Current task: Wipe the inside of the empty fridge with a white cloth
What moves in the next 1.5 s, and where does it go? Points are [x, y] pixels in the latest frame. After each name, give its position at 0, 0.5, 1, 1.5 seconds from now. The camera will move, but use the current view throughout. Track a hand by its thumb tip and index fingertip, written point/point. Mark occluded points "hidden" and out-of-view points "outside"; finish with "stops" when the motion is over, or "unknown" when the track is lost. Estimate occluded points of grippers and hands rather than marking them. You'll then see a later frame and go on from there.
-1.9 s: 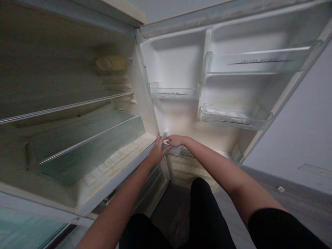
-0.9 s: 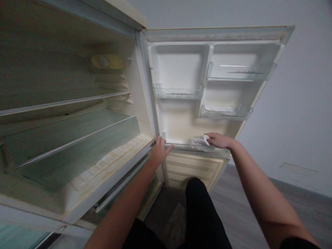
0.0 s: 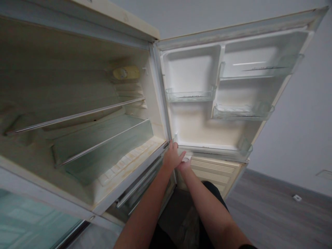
white cloth: [208, 166] [238, 164] [244, 153] [189, 154]
left hand: [184, 151]/[178, 148] [184, 151]/[178, 148] [184, 151]/[179, 148] [178, 147]/[180, 148]

